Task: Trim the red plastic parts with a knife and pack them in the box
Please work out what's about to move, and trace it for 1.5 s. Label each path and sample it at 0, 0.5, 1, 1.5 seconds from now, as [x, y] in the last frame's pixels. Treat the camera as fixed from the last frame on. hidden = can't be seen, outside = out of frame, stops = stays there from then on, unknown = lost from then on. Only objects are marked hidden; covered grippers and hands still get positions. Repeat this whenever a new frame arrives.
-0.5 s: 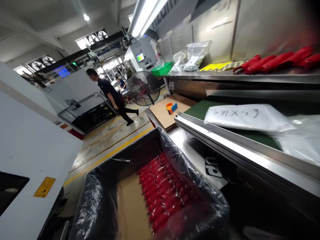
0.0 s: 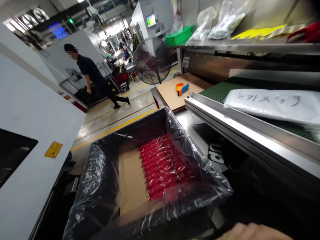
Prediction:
red plastic part in a clear bag: hidden [157, 168] [164, 194] [169, 199]

